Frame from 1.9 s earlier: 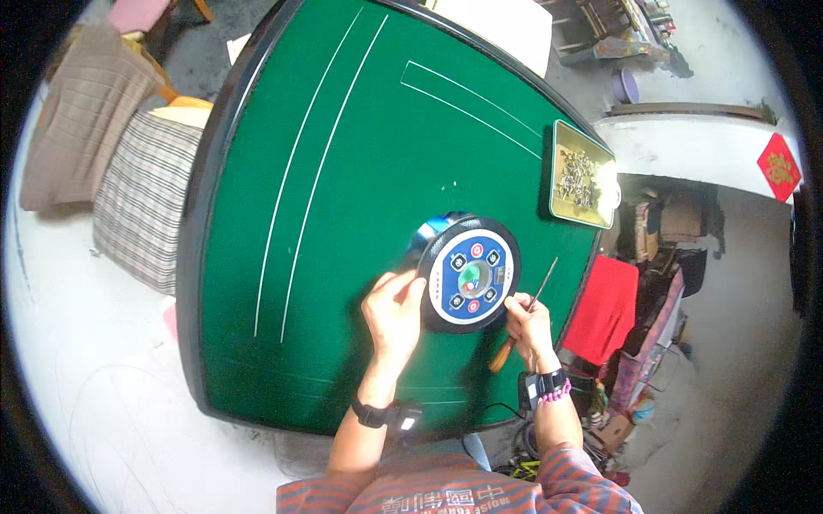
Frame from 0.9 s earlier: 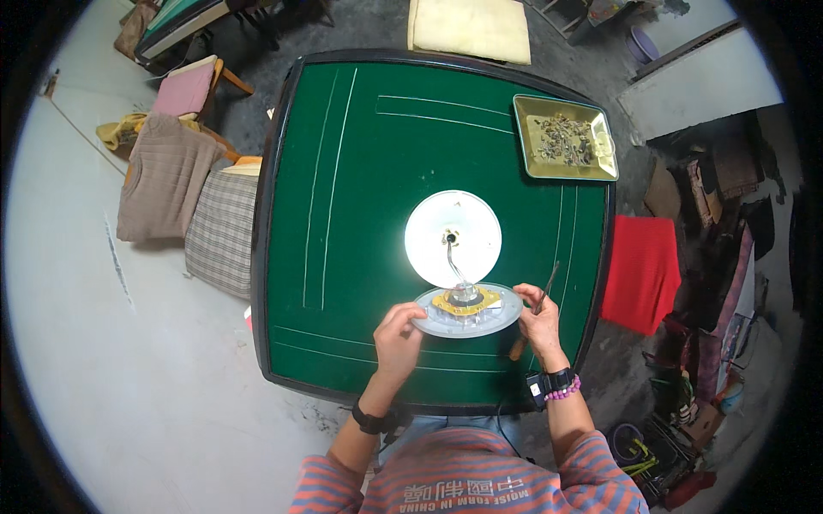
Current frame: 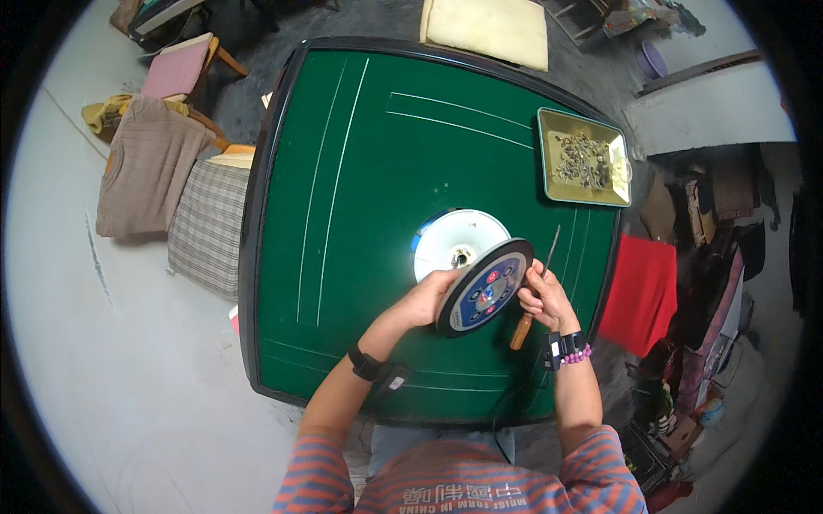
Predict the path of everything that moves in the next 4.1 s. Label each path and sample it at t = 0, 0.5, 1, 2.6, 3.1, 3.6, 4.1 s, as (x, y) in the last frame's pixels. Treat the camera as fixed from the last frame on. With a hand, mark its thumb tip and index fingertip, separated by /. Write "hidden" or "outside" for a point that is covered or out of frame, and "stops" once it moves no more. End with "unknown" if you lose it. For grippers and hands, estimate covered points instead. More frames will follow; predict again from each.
round blue and black control panel: (486, 288) (496, 286) (495, 290) (555, 345) (512, 371) (456, 409) (451, 432)
wooden-handled screwdriver: (536, 289) (537, 284) (535, 289) (529, 307) (536, 345) (513, 413) (501, 433)
left hand: (472, 295)/(483, 275) (479, 299)/(487, 287) (482, 308)/(491, 291) (466, 331)/(476, 314) (477, 404)/(490, 388) (425, 415)/(432, 408) (424, 440)/(425, 440)
right hand: (530, 267)/(525, 267) (532, 260)/(531, 266) (532, 267)/(525, 269) (567, 310)/(533, 293) (526, 337)/(516, 333) (504, 399)/(504, 401) (500, 420)/(492, 424)

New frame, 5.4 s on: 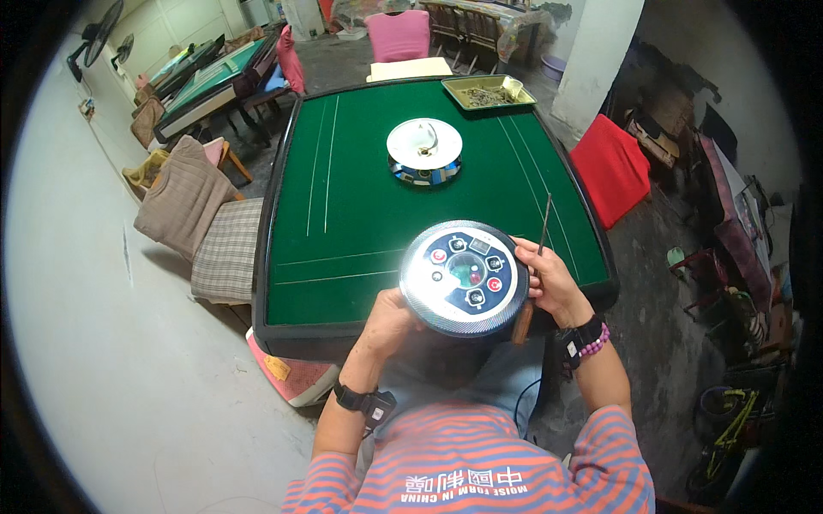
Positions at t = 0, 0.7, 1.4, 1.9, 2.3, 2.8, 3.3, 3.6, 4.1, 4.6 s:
round blue and black control panel: (464, 278) (455, 258) (450, 260) (447, 256) (448, 258) (446, 258) (448, 253) (447, 256) (446, 253) (446, 249)
wooden-handled screwdriver: (535, 270) (534, 269) (533, 273) (530, 268) (529, 271) (527, 270) (520, 261) (520, 262) (518, 258) (517, 253)
left hand: (429, 308)/(431, 299) (410, 260)/(411, 272) (399, 257)/(406, 270) (401, 259)/(401, 265) (403, 262)/(408, 258) (402, 262)/(403, 267) (407, 265)/(411, 268) (416, 272)/(417, 276) (404, 270)/(414, 271) (400, 257)/(410, 264)
right hand: (519, 249)/(501, 240) (514, 242)/(501, 246) (513, 243)/(498, 247) (506, 247)/(502, 234) (504, 253)/(492, 242) (504, 245)/(499, 254) (500, 230)/(511, 247) stops

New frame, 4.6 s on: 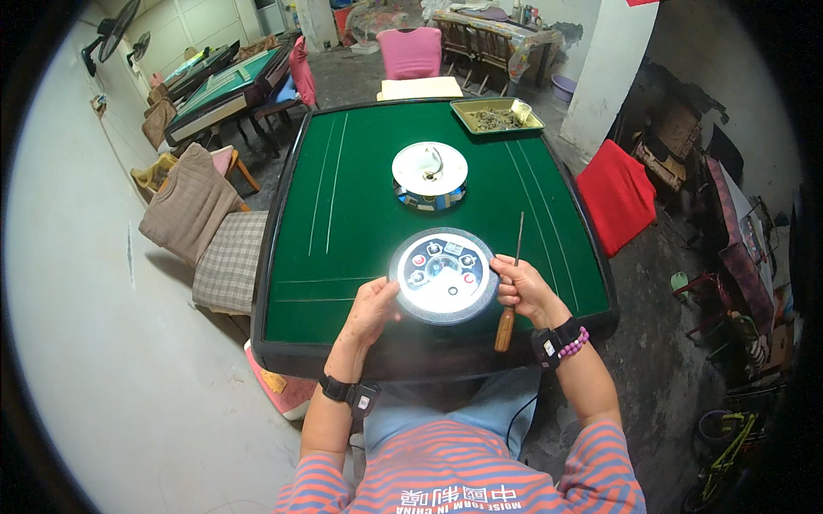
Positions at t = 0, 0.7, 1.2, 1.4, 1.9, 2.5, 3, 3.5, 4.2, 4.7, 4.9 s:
round blue and black control panel: (444, 275) (443, 266) (444, 276) (444, 279) (449, 281) (451, 283) (436, 263) (436, 263) (445, 258) stops
wooden-handled screwdriver: (514, 281) (504, 310) (505, 327) (504, 326) (506, 337) (506, 340) (507, 300) (505, 299) (513, 297) (509, 288) (510, 288)
left hand: (398, 281)/(407, 288) (409, 275)/(419, 272) (426, 288)/(428, 283) (418, 289)/(421, 295) (425, 282)/(432, 294) (414, 287)/(417, 287) (403, 269)/(403, 273) (401, 262)/(405, 267) (389, 258)/(407, 266) (394, 256)/(407, 266) (395, 256)/(405, 265)
right hand: (492, 259)/(495, 266) (492, 282)/(490, 290) (497, 296)/(493, 302) (497, 297)/(493, 304) (504, 300)/(495, 308) (494, 312)/(490, 316) (490, 266)/(489, 279) (489, 260)/(477, 272) (497, 265)/(507, 280) (493, 261)/(506, 273) (486, 265)/(500, 276)

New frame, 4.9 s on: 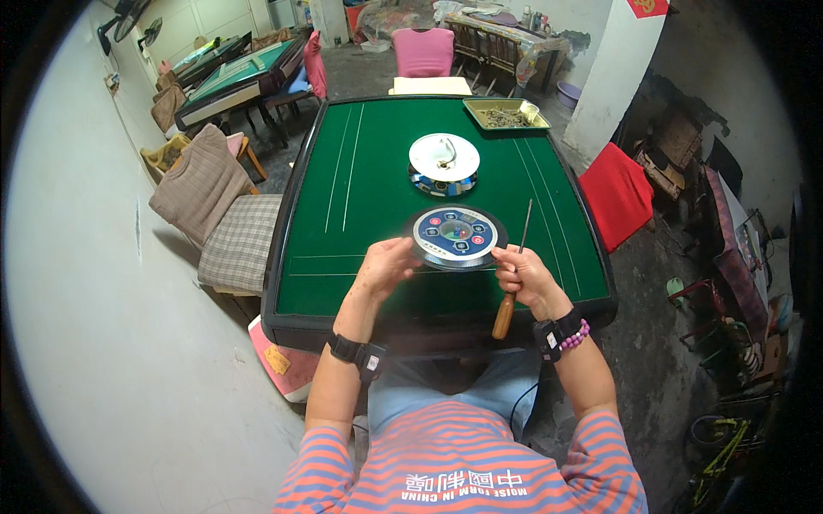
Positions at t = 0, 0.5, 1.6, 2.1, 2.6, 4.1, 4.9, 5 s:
round blue and black control panel: (455, 236) (451, 235) (451, 236) (449, 235) (449, 235) (448, 239) (442, 238) (434, 236)
wooden-handled screwdriver: (517, 269) (510, 272) (503, 265) (498, 270) (499, 271) (536, 245) stops
left hand: (410, 235)/(418, 245) (407, 241)/(410, 248) (415, 245)/(417, 249) (414, 245)/(417, 248) (413, 244)/(415, 248) (409, 246)/(413, 248) (407, 249)/(409, 250) (401, 250)/(404, 246)
right hand: (495, 247)/(508, 257) (485, 256)/(493, 260) (480, 254)/(490, 255) (478, 255)/(493, 257) (481, 252)/(489, 257) (519, 246)/(526, 227) (477, 234)/(477, 223) (471, 223)/(470, 214)

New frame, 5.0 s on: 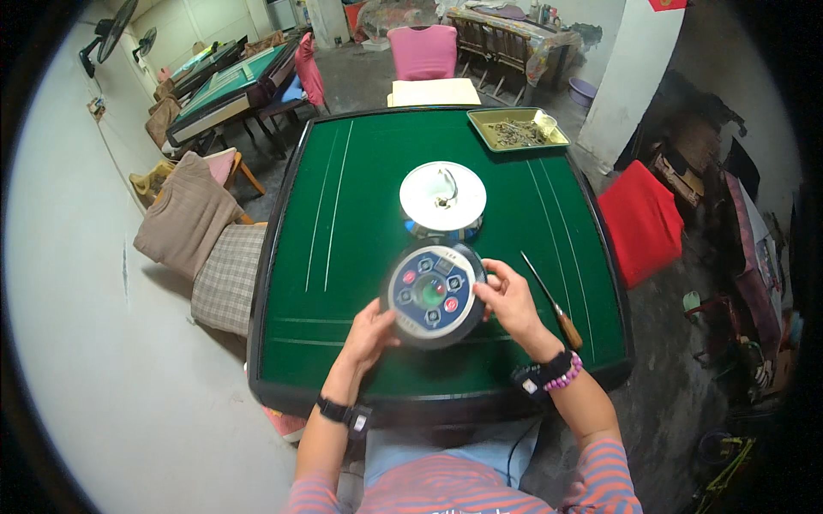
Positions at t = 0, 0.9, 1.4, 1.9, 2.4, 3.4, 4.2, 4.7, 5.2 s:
round blue and black control panel: (433, 294) (371, 216) (362, 214) (380, 220) (376, 217) (375, 225) stops
left hand: (395, 308)/(400, 300) (384, 238)/(391, 244) (383, 229)/(388, 235) (374, 238)/(379, 235) (375, 236)/(380, 235) (379, 247)/(380, 240) (381, 241)/(381, 237) (379, 234)/(381, 236) (379, 235)/(378, 240)
right hand: (478, 283)/(477, 267) (429, 210)/(427, 206) (427, 209)/(422, 207) (430, 212)/(426, 215) (433, 202)/(421, 201) (427, 204)/(421, 202) (427, 200)/(422, 200) stops

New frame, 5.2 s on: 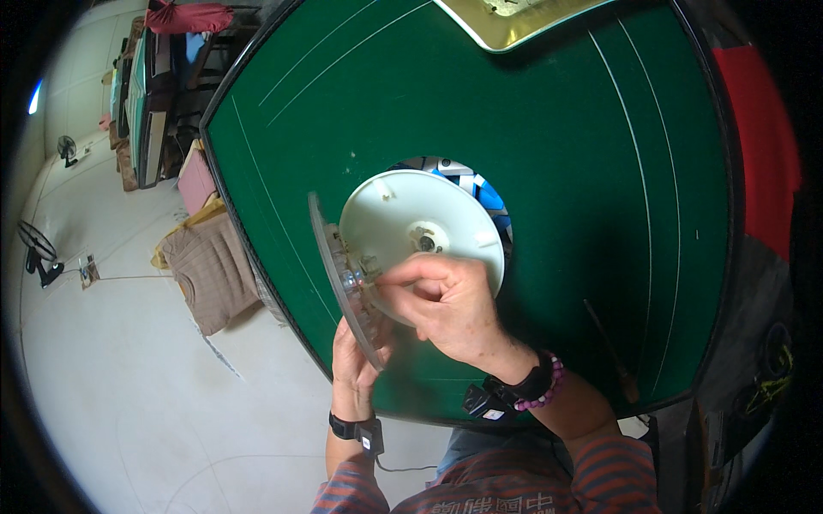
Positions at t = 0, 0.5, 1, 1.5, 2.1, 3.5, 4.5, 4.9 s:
round blue and black control panel: (346, 280) (351, 280) (380, 267) (402, 268) (428, 264) (458, 247) (454, 230) (456, 225)
left hand: (358, 312)/(366, 290) (349, 308)/(366, 291) (342, 300)/(349, 285) (346, 306)/(355, 280) (419, 322)/(416, 283) (413, 297)/(403, 308) (396, 257)/(405, 261) (420, 265)/(427, 264)
right hand: (384, 287)/(381, 284) (391, 295)/(384, 286) (448, 281)/(423, 290) (446, 298)/(445, 286) (458, 310)/(458, 285) (531, 255)/(556, 208) (515, 184)/(523, 171) (507, 191)/(506, 190)

